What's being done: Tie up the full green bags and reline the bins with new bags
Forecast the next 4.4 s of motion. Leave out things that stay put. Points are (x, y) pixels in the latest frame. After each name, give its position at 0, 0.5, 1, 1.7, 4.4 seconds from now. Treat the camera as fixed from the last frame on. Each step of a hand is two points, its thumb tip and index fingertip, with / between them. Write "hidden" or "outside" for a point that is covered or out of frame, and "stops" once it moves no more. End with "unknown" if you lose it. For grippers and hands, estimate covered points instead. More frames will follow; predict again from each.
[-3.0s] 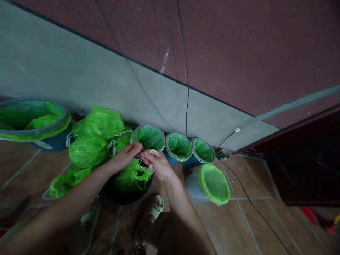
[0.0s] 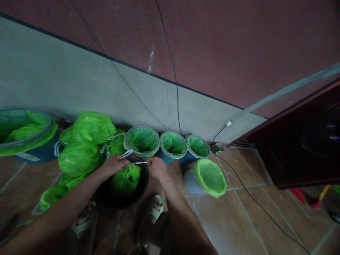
full green drawstring bag: (126, 179) (128, 180) (127, 182) (128, 183) (81, 120)
left hand: (130, 162)/(126, 168) (137, 168)/(137, 169) (138, 163)/(135, 166) (134, 163)/(138, 162) (95, 131)/(99, 126)
right hand: (149, 164)/(146, 165) (138, 160)/(137, 163) (137, 166)/(134, 168) (139, 165)/(134, 168) (91, 126)/(97, 124)

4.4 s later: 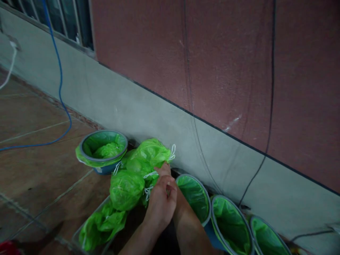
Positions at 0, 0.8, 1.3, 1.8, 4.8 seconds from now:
empty green bin liner: (104, 224) (104, 224) (140, 215) (188, 203) (192, 225)

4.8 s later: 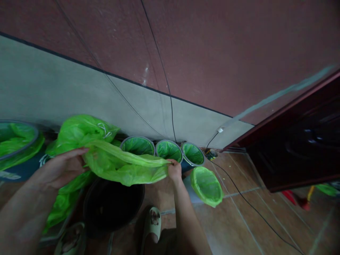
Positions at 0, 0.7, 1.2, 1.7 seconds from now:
empty green bin liner: (126, 166) (123, 164) (137, 167) (136, 164)
right hand: (168, 164)/(165, 162) (171, 165)/(170, 163) (133, 171)/(131, 160) (166, 161)/(161, 153)

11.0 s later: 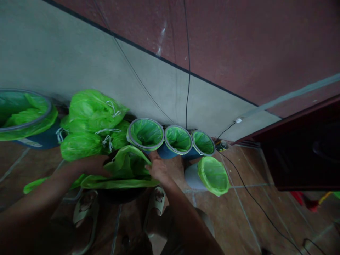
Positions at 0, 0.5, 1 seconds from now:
right hand: (148, 168)/(151, 160) (161, 160)/(159, 161) (153, 161)/(151, 161)

